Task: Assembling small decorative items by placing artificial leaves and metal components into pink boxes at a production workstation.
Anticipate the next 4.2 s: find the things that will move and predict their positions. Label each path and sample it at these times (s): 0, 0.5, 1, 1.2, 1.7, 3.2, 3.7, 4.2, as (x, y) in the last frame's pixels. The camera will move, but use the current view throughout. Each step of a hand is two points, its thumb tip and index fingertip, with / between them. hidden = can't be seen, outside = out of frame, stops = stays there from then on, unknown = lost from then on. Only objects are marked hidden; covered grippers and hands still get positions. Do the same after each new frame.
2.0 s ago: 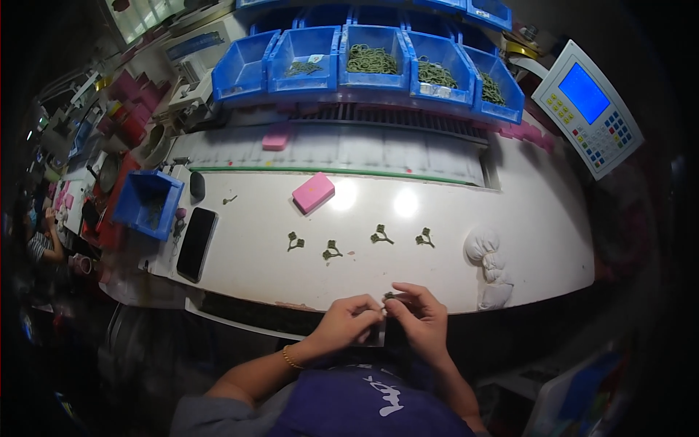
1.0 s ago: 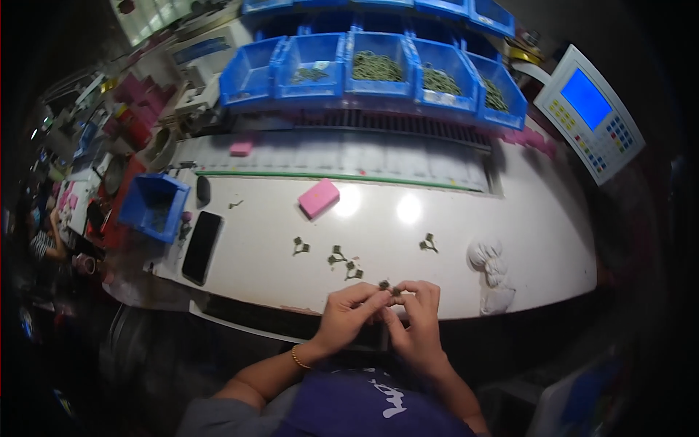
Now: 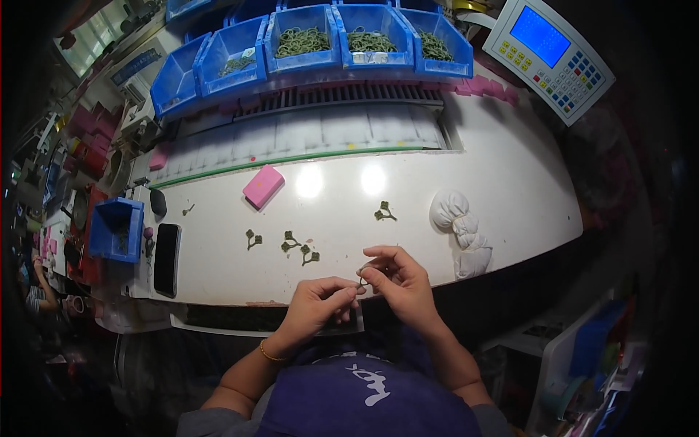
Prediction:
green forked leaf piece: (362, 277) (343, 288) (318, 246) (318, 246) (318, 246) (318, 246) hidden hidden
green forked leaf piece: (384, 212) (384, 212) (380, 213) (375, 218) (358, 266) (358, 279) hidden hidden
left hand: (352, 291)/(362, 290) (339, 298)/(344, 302) (317, 318)/(311, 317) (340, 295)/(344, 292) (362, 274)/(365, 282) (354, 289)/(361, 289) (296, 319)/(298, 313) (307, 316)/(297, 314)
right hand: (366, 273)/(364, 252) (348, 282)/(343, 257) (389, 223)/(395, 213) (387, 226)/(392, 222) (371, 263)/(366, 251) (360, 278)/(353, 262) (288, 261)/(281, 232) (295, 262)/(287, 244)

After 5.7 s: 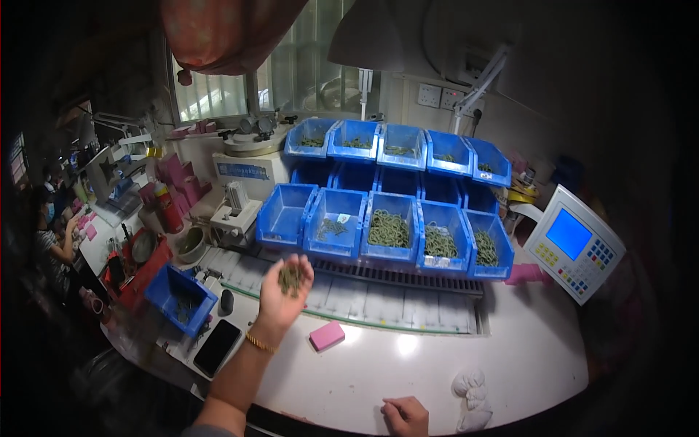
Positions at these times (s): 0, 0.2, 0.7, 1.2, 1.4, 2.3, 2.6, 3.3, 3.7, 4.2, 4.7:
pink two-part mold box: (327, 336) (327, 336) (327, 336) (364, 368) (381, 384) stops
row of pink mold boxes: (526, 274) (526, 274) (526, 274) (526, 274) (526, 274) (508, 274) (507, 274) (514, 293) (485, 348) (385, 345) (380, 340)
white knotted cloth pouch: (473, 398) (473, 398) (473, 398) (473, 398) (479, 405) (570, 350) stops
left hand: (280, 261)/(291, 258) (272, 134)/(283, 131) (308, 180)/(311, 187) (371, 371)/(360, 356) (388, 388)/(377, 371) (478, 289)/(482, 264) (483, 284)/(486, 254) (489, 309)/(481, 286) (443, 361)/(444, 328) (342, 358)/(340, 317) (357, 356)/(343, 312)
right hand: (390, 407)/(388, 402) (387, 413)/(387, 408) (386, 409)/(386, 404) (386, 404)/(388, 394) (436, 400)/(445, 383) (540, 292)/(551, 285) (538, 272)/(549, 264) (532, 287)/(538, 277) (487, 361)/(509, 335) (386, 361)/(421, 326) (538, 356)/(560, 341)

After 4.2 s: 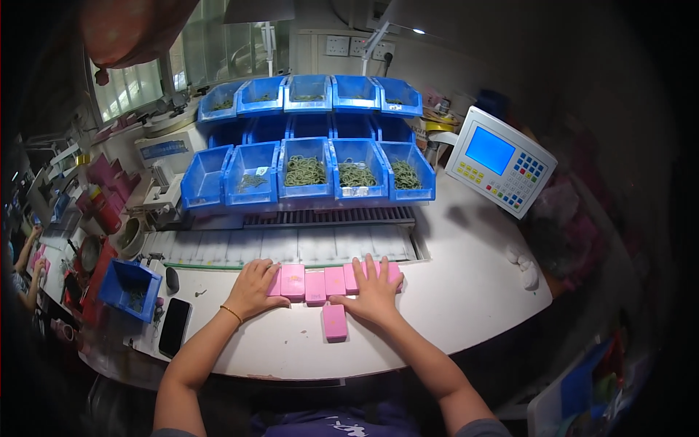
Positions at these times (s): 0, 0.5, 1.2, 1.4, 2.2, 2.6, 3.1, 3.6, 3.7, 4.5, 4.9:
pink two-part mold box: (334, 322) (334, 322) (334, 322) (334, 322) (325, 339) (334, 346) (334, 347) (330, 349) stops
white knotted cloth pouch: (523, 267) (523, 267) (494, 284) (471, 292) (463, 295) stops
left hand: (290, 306)/(277, 266) (304, 301)/(279, 260) (323, 398)/(322, 395) (316, 401)/(316, 393) (329, 348)/(329, 328) (338, 359)/(331, 334) (326, 361)/(325, 334) (334, 361)/(328, 333) (333, 363)/(326, 334) (336, 364)/(326, 337) (310, 356)/(306, 334)
right hand: (332, 300)/(358, 260) (489, 275)/(508, 258) (493, 304)/(510, 292) (471, 317)/(491, 299) (332, 359)/(334, 339) (340, 356)/(337, 335) (336, 352)/(339, 336) (333, 361)/(329, 335) (332, 360)/(327, 333) (337, 332)/(327, 325) (353, 334)/(346, 325)

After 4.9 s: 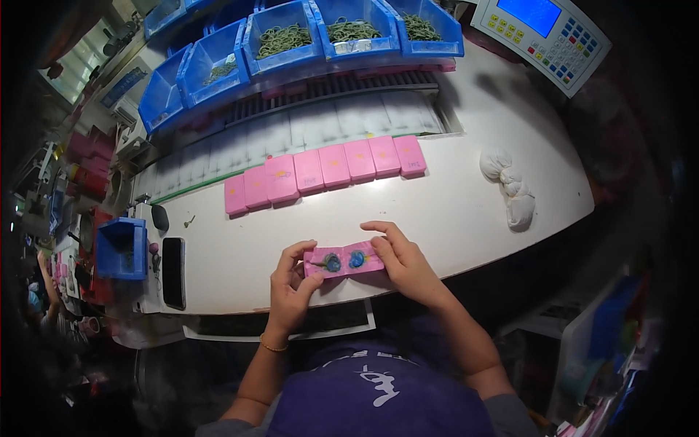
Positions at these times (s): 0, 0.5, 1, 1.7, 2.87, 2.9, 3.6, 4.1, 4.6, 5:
pink two-part mold box: (344, 261) (352, 261) (362, 257) (356, 260) (355, 260) (356, 261) (366, 260) (332, 276) (341, 251) (347, 277)
white knotted cloth pouch: (510, 186) (510, 186) (510, 186) (510, 186) (510, 186) (510, 186) (510, 186) (510, 186) (504, 172) (361, 247)
green ring with stem: (327, 262) (358, 261) (360, 261) (362, 260) (362, 260) (362, 261) (378, 216) (385, 217) stops
left hand: (323, 275)/(316, 245) (353, 271)/(351, 243) (370, 265)/(368, 241) (356, 268)/(349, 243) (353, 268)/(348, 244) (352, 268)/(347, 245) (364, 274)/(349, 241) (307, 274)/(329, 240) (316, 215)/(353, 219) (320, 224)/(361, 237)
right hand: (375, 240)/(366, 227) (372, 265)/(362, 245) (379, 264)/(376, 251) (374, 257)/(371, 249) (379, 254)/(378, 250) (379, 254)/(378, 250) (386, 222)/(385, 215) (363, 298)/(369, 280) (508, 183)/(505, 149) (382, 270)/(356, 257)

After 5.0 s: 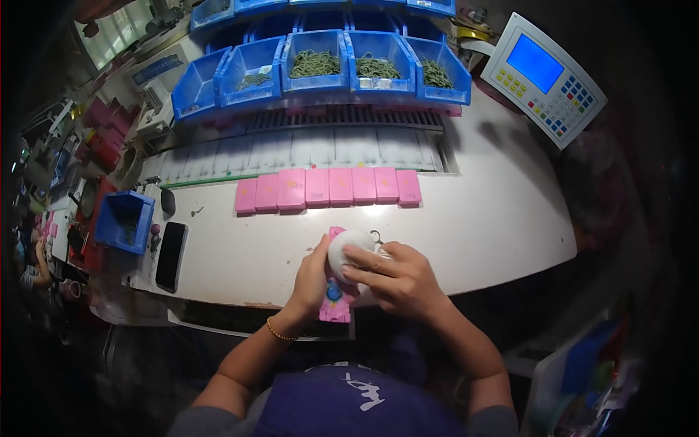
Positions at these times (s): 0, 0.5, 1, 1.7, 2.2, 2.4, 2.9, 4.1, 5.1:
pink two-part mold box: (335, 286) (339, 249) (347, 257) (328, 262) (344, 270) (344, 276) (352, 266) (309, 266) (283, 242)
white knotted cloth pouch: (355, 256) (346, 283) (387, 280) (460, 211) stops
green ring with stem: (376, 236) (376, 236) (376, 236) (376, 236) (376, 236) (376, 236) (376, 236) (376, 236) (334, 265)
left hand: (320, 233)/(354, 251) (319, 233)/(348, 251) (324, 228)/(348, 233) (311, 244)/(339, 250) (321, 270)/(351, 264) (345, 286)/(345, 268) (345, 276)/(340, 265) (310, 281)/(312, 266) (335, 266)/(346, 269)
right hand: (370, 282)/(349, 265) (364, 316)/(340, 292) (420, 285)/(394, 276) (341, 289)/(338, 274) (350, 287)/(345, 255) (350, 287)/(347, 266) (368, 265)/(362, 257) (355, 293)/(361, 273) (351, 289)/(346, 282)

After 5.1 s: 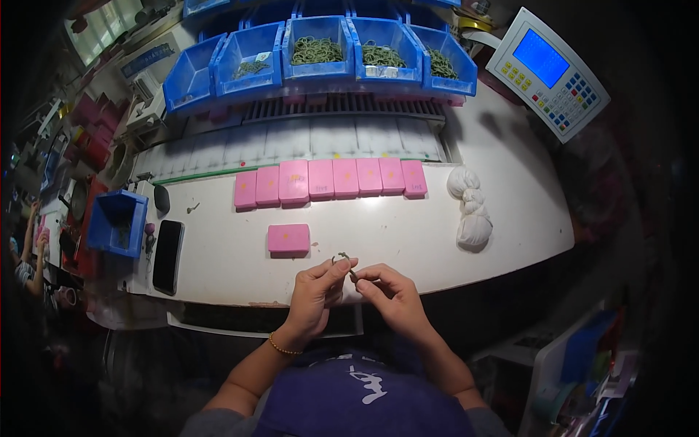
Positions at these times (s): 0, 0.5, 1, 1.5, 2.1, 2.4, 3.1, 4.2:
green ring with stem: (342, 261) (344, 265) (349, 266) (350, 270) (349, 269) (350, 275) (348, 275) (230, 219)
left hand: (343, 263)/(354, 265) (348, 267)/(353, 274) (355, 273)/(359, 279) (356, 280)/(362, 283) (343, 279)/(350, 294) (345, 284)/(350, 289) (339, 281)/(341, 283) (236, 232)/(220, 222)
right hand: (360, 286)/(355, 278) (357, 287)/(355, 280) (360, 288)/(358, 282) (368, 285)/(361, 285) (367, 276)/(358, 262) (357, 276)/(342, 264) (355, 279)/(348, 274) (361, 279)/(358, 271)

